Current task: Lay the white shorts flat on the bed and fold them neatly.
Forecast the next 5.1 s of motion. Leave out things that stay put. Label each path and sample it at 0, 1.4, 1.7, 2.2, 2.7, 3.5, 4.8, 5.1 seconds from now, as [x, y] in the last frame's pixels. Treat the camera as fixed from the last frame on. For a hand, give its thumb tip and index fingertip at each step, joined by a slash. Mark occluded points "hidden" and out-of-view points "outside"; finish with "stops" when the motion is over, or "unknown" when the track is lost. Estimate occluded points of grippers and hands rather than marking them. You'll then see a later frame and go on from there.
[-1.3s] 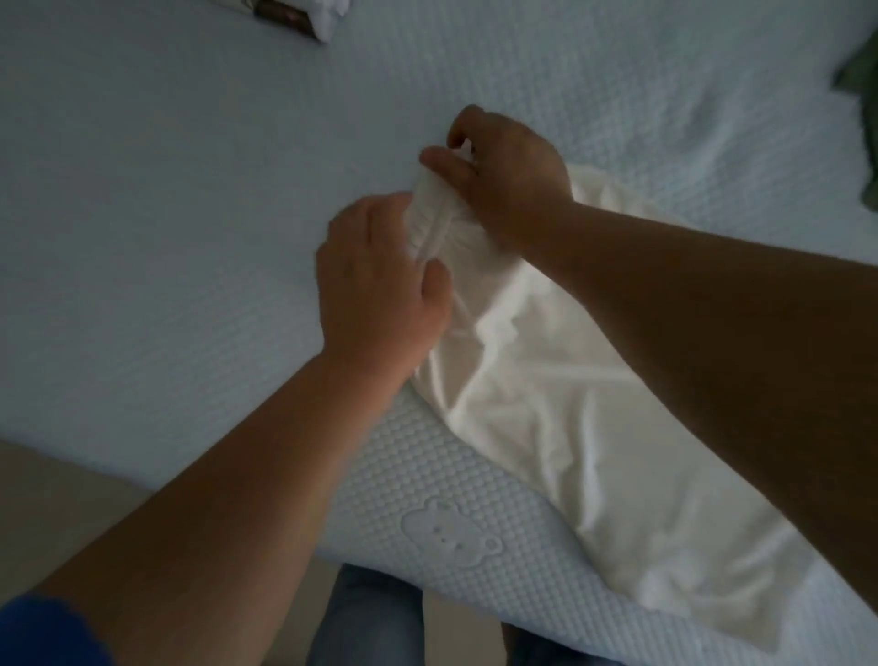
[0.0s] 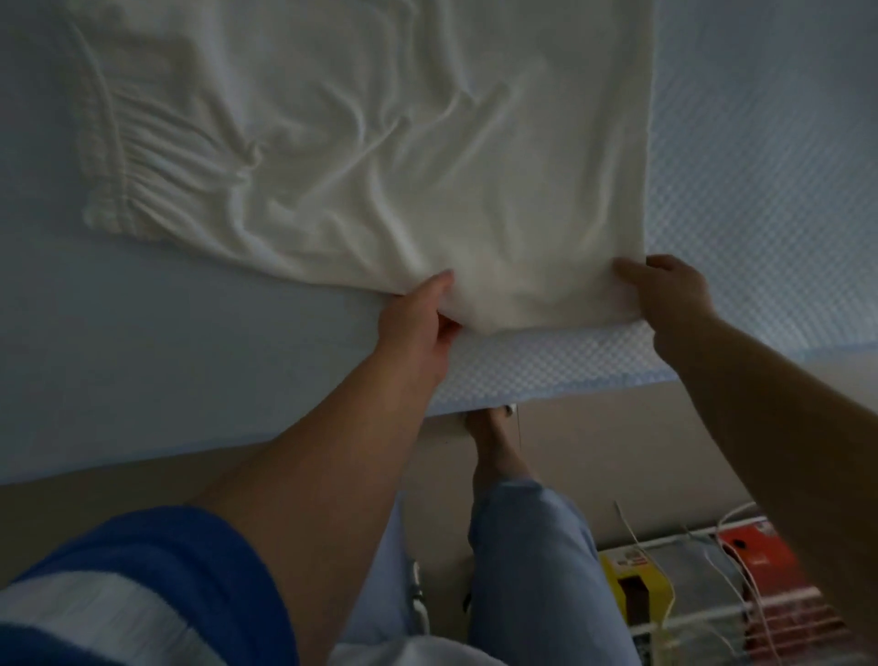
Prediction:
white shorts: [391, 151] [417, 149] [385, 107] [366, 97] [390, 94] [356, 73] [304, 89] [286, 92]
left hand: [459, 276]/[453, 274] [480, 318]/[484, 310] [496, 151]/[480, 161] [467, 75]/[453, 78] [519, 167]/[496, 91] [479, 38]/[488, 41] [334, 112]/[292, 35] [398, 164]/[378, 103]
right hand: [610, 261]/[620, 265] [626, 309]/[614, 305] [644, 158]/[643, 139] [601, 73]/[629, 26] [616, 121]/[665, 64] [527, 40]/outside [421, 249]/[411, 193] [417, 181]/[437, 112]

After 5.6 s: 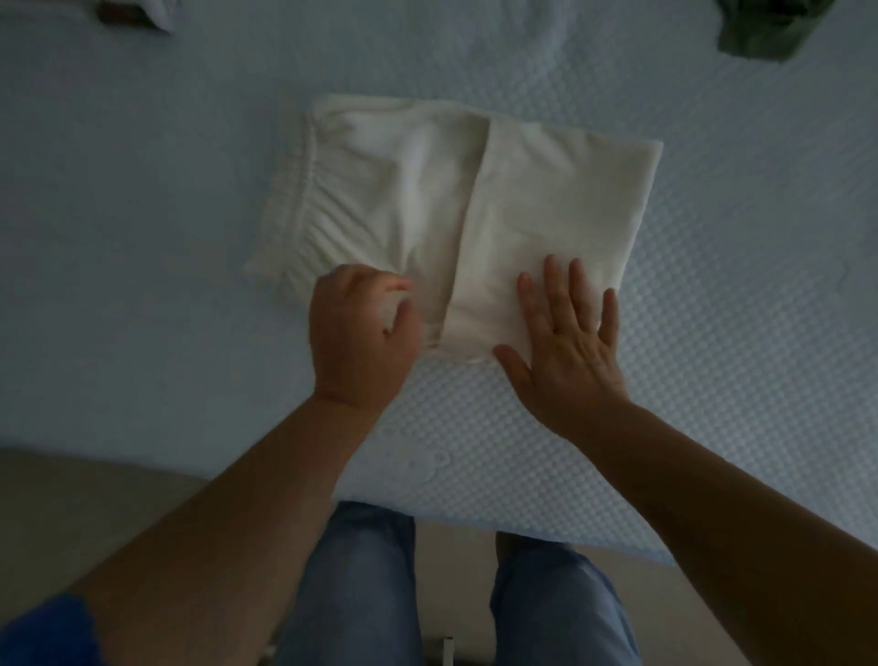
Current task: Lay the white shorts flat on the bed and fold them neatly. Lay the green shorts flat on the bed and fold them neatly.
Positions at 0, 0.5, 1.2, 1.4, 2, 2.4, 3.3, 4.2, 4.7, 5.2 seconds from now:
white shorts: [453, 227] [455, 221] [522, 234] [523, 235] [325, 205] [355, 238] outside outside outside outside
green shorts: [771, 25] [771, 25] [771, 25] [771, 25] [771, 25] [771, 25] [771, 25] [771, 25] [771, 25] outside
left hand: [413, 295]/[408, 282] [299, 223]/[326, 220] [580, 329]/[533, 250] [569, 287]/[533, 227] [246, 207]/[267, 237] [261, 260]/[267, 246] outside outside [120, 104]/[135, 75] [543, 124]/[549, 48]
right hand: [499, 344]/[531, 267] [461, 344]/[457, 273] [597, 291]/[600, 292] [572, 281]/[580, 268] [251, 250]/[278, 200] [344, 216]/[363, 251] outside outside [344, 155]/[397, 127] [723, 21]/outside

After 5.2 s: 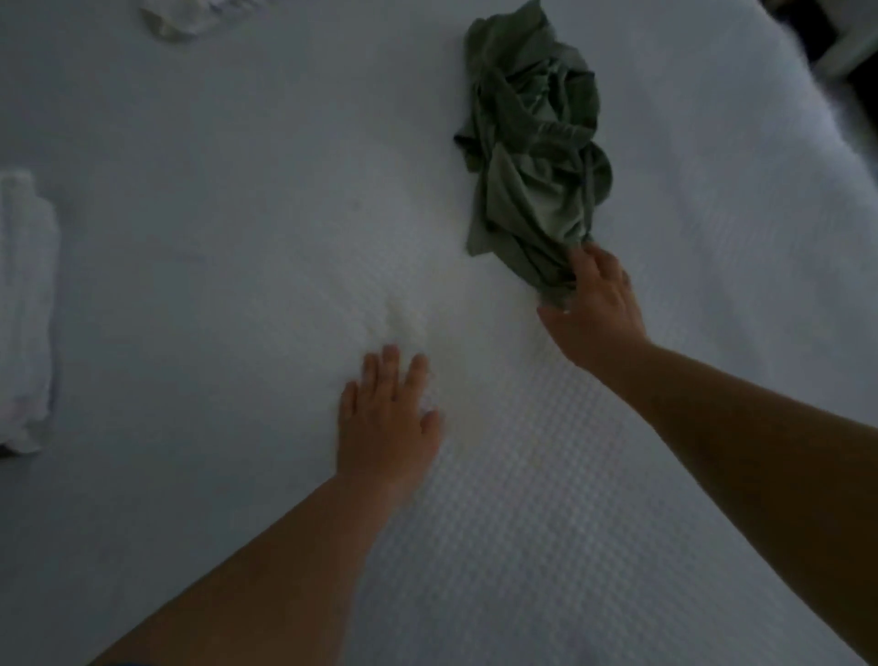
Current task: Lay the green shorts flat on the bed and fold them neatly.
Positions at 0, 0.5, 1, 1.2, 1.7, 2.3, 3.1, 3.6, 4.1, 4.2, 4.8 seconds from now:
green shorts: [535, 151] [517, 175] [446, 412] [455, 414] [403, 513] [375, 641] hidden outside outside outside [664, 518]
left hand: [436, 402]/[418, 344] [422, 387]/[410, 346] [375, 506]/[345, 487] [403, 470]/[361, 467] outside unknown
right hand: [539, 300]/[572, 241] [516, 329]/[505, 324] outside outside/[379, 651] [423, 417]/[428, 381] unknown

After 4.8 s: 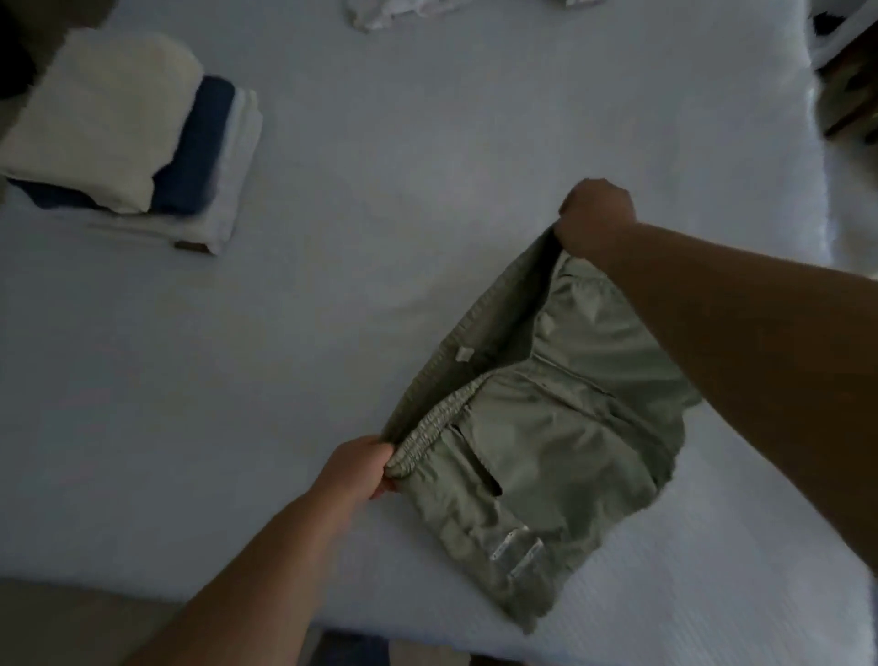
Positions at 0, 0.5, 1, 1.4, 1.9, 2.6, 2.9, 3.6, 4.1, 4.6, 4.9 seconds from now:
green shorts: [549, 419] [397, 372] [426, 363] [448, 387] [453, 400] [437, 329] [470, 300] [447, 279] [447, 279] [462, 286] [393, 321]
left hand: [393, 454]/[406, 468] [335, 426]/[315, 446] [327, 433]/[307, 439] [315, 438]/[316, 428] [320, 465]/[332, 429] [390, 361]/[379, 360] [394, 251]/[393, 255] [421, 275]/[409, 247] [410, 290]/[400, 265] [386, 315]/[380, 312] [298, 311]/[287, 303]
right hand: [585, 223]/[577, 222] [353, 272]/[356, 255] [374, 394]/[400, 352] [436, 558]/[447, 511] [433, 539]/[457, 490] [500, 417]/[495, 404] [516, 259]/[512, 252] [459, 280]/[461, 258] [482, 297]/[503, 266] [542, 387]/[539, 358] [441, 481]/[439, 444]

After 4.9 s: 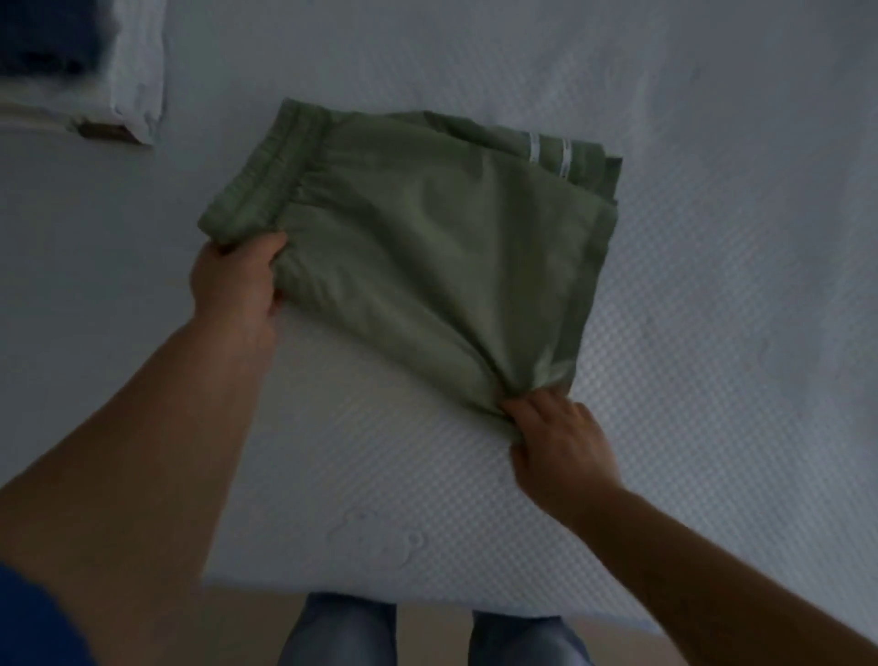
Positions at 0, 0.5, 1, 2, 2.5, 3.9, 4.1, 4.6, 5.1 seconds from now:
green shorts: [439, 240] [375, 278] [390, 262] [403, 254] [392, 233] [408, 225] [405, 220] [406, 225] [371, 217]
left hand: [284, 227]/[267, 213] [232, 278]/[196, 273] [363, 285]/[328, 217] [388, 144]/[388, 124] [457, 270]/[461, 241] [501, 259]/[482, 285] [497, 255]/[479, 262] [478, 336]/[491, 279] [486, 258]/[502, 251]
right hand: [509, 456]/[503, 406] [476, 223]/[511, 177] [491, 210]/[501, 186] [521, 169]/[526, 173] [504, 225]/[517, 195] [526, 245]/[531, 255] [527, 266]/[542, 259] [518, 273]/[556, 270] [464, 246]/[481, 217]

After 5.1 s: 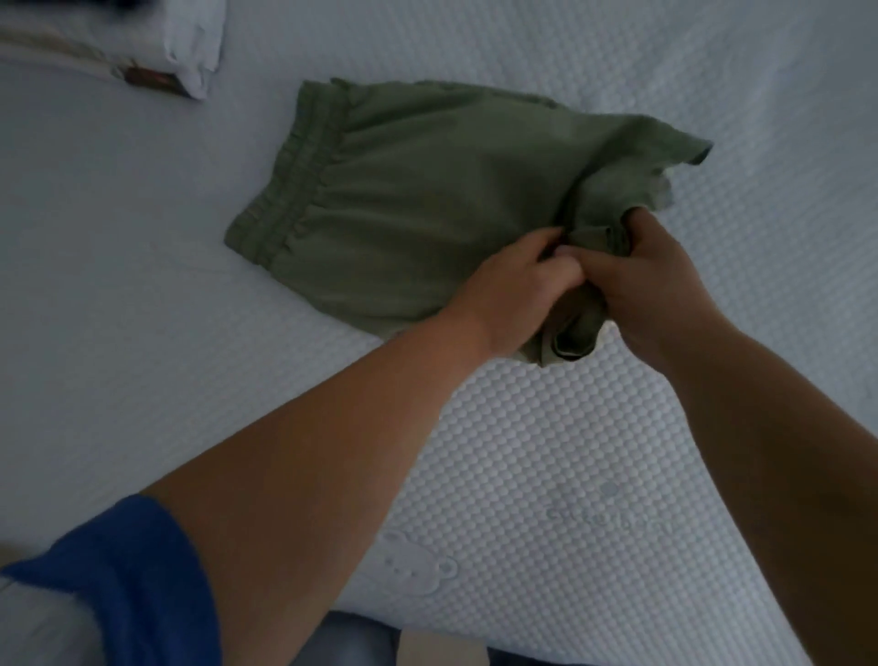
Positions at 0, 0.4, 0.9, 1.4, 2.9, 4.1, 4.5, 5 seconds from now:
green shorts: [446, 206] [374, 163] [344, 184] [327, 174] [273, 308] outside outside outside
left hand: [584, 267]/[595, 260] [334, 137]/[372, 167] [283, 196]/[296, 160] [353, 273]/[360, 226] [203, 272]/[203, 288] outside outside outside
right hand: [552, 250]/[573, 217] [277, 213]/[340, 131] [322, 341]/[361, 264] [310, 359]/[316, 288] [369, 272]/[383, 263] outside outside outside

